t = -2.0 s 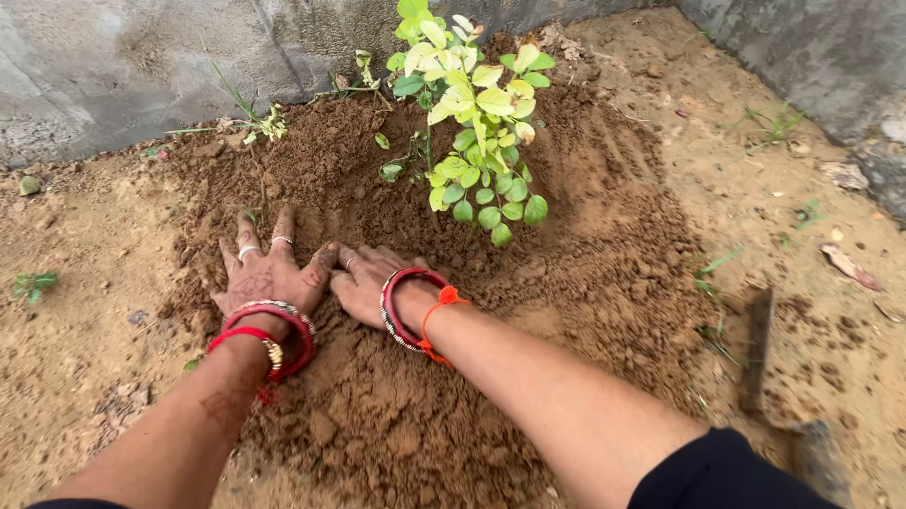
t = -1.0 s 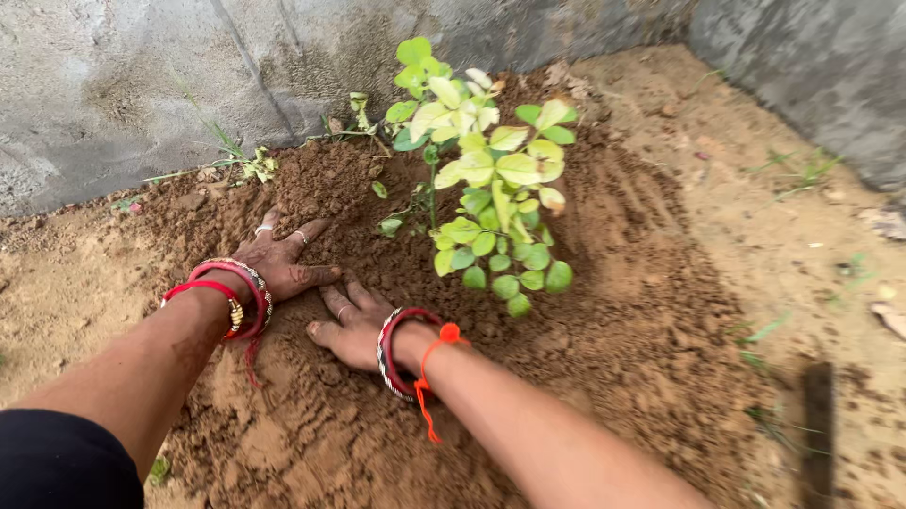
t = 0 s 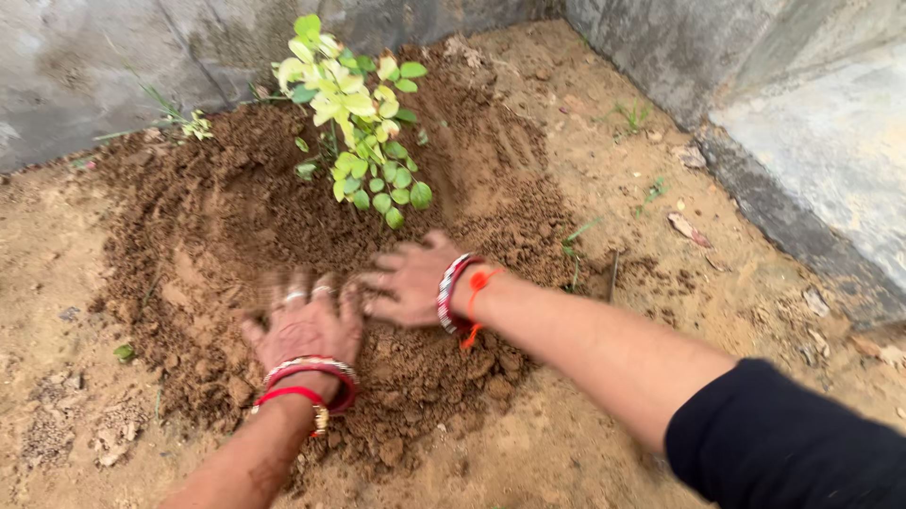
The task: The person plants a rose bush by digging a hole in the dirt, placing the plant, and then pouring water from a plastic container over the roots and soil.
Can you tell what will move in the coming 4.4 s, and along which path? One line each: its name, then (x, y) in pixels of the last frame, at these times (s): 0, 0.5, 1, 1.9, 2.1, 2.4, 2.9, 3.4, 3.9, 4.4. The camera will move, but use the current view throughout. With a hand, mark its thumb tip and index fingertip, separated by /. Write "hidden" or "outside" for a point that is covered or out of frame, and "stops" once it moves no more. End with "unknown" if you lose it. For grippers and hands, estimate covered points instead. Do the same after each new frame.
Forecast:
left hand: (350, 286)/(322, 269) (437, 285)/(409, 261) (478, 252)/(454, 225) (505, 137)/(468, 104) (481, 132)/(443, 100) (489, 101)/(434, 78) (480, 197)/(450, 179) (330, 256)/(310, 246) (326, 219)/(346, 191) (332, 247)/(308, 244)
right hand: (367, 307)/(364, 274) (440, 279)/(423, 255) (467, 229)/(457, 208) (494, 137)/(491, 117) (493, 135)/(495, 109) (497, 130)/(500, 100) (481, 144)/(481, 109) (446, 225)/(437, 215) (430, 219)/(424, 206) (429, 240)/(421, 224)

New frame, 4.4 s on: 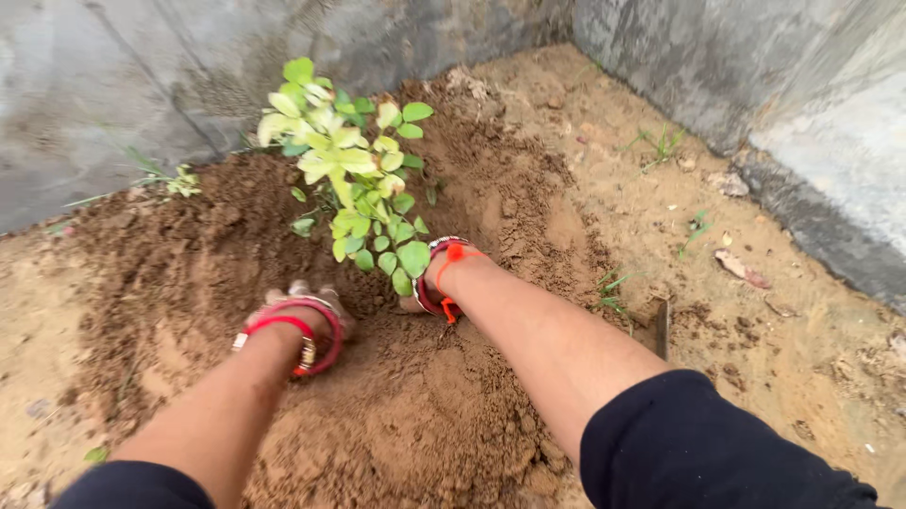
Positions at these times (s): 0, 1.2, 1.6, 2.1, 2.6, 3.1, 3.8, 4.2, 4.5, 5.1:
left hand: (335, 317)/(310, 312) (320, 430)/(299, 384) (466, 380)/(435, 332) (452, 386)/(425, 342) (385, 394)/(364, 363) (385, 396)/(359, 364) (385, 397)/(360, 365) (399, 354)/(372, 333) (434, 308)/(409, 310) (345, 264)/(349, 229)
right hand: (441, 299)/(432, 279) (373, 449)/(339, 407) (477, 362)/(450, 322) (438, 351)/(435, 316) (397, 388)/(389, 354) (447, 357)/(439, 315) (440, 348)/(438, 308) (451, 308)/(451, 281) (457, 304)/(456, 294) (453, 293)/(457, 286)

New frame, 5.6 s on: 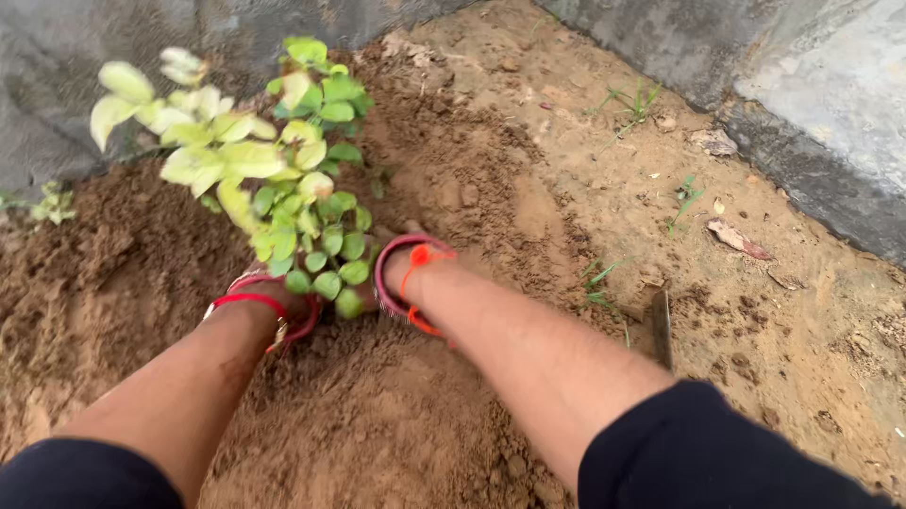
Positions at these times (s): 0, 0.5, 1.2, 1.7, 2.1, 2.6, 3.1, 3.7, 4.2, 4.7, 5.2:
left hand: (315, 305)/(308, 300) (298, 335)/(308, 310) (129, 486)/(144, 445) outside unknown
right hand: (361, 299)/(361, 274) (362, 343)/(364, 329) (269, 358)/(263, 327) unknown

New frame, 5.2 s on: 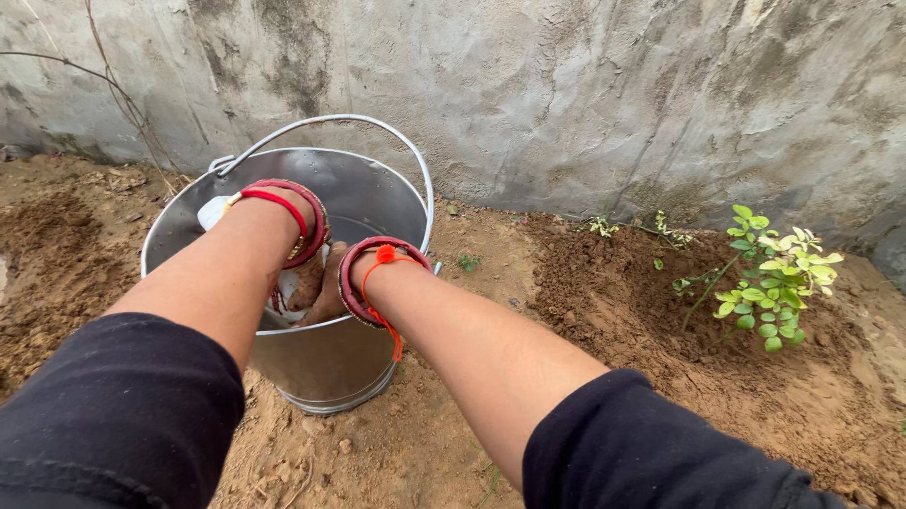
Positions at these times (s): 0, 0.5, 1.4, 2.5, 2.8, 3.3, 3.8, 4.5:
white cut-open plastic jug: (287, 283) (265, 253) (268, 254) (313, 287) (288, 297) (292, 302) (319, 273) (326, 264)
left hand: (300, 264)/(326, 214) (314, 260)/(342, 217) (318, 265)/(344, 232) (285, 273)/(312, 251) (280, 266)/(309, 251) (283, 278)/(307, 258) (293, 330)/(293, 239) (297, 302)/(305, 227)
right hand: (350, 313)/(347, 255) (347, 310)/(348, 257) (356, 311)/(359, 266) (339, 319)/(357, 261) (317, 314)/(325, 285) (315, 298)/(320, 276) (311, 238)/(318, 174) (319, 248)/(317, 178)

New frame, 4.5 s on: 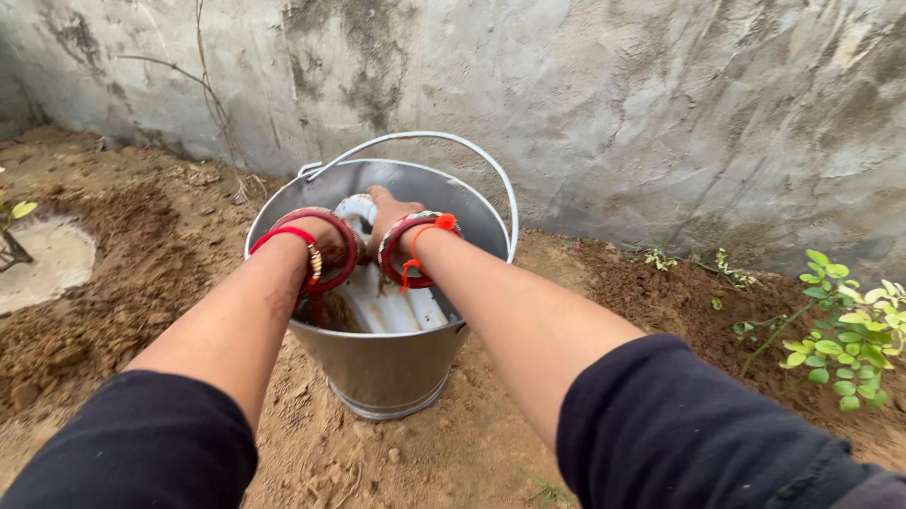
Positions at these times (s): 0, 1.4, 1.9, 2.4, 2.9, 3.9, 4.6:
white cut-open plastic jug: (368, 276) (375, 247) (479, 143) outside outside outside outside
left hand: (342, 314)/(354, 238) (354, 261)/(361, 197) (481, 76)/outside outside outside outside (848, 391)/(856, 395)
right hand: (370, 261)/(373, 190) (397, 222)/(422, 224) (516, 31)/(531, 25) outside outside outside outside

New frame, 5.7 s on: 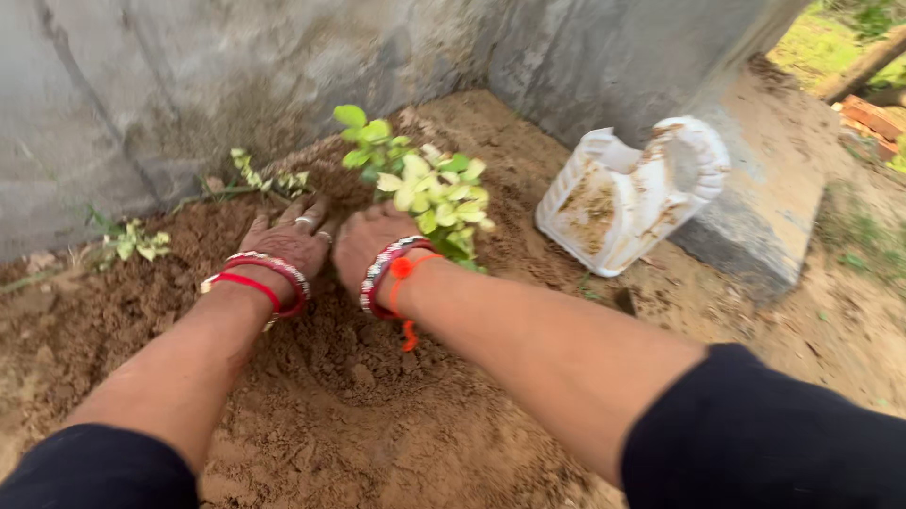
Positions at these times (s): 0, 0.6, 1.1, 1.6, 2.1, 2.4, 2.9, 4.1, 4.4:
loose leafy twigs: (134, 243) (134, 243) (134, 243) (134, 243) (134, 243) (134, 243) (148, 199) (266, 110) (356, 61)
left hand: (313, 261)/(337, 218) (333, 240)/(333, 207) (330, 239)/(326, 209) (296, 219)/(292, 207) (289, 163)/(273, 154) (294, 195)/(291, 178) (261, 138)/(264, 104) (248, 167)/(217, 146) (343, 164)/(351, 145)
right hand: (358, 268)/(360, 250) (357, 259)/(359, 245) (356, 265)/(355, 231) (350, 243)/(337, 205) (338, 211)/(334, 182) (326, 206)/(322, 168) (313, 153)/(318, 144) (334, 150)/(352, 142) (331, 104)/(352, 115)

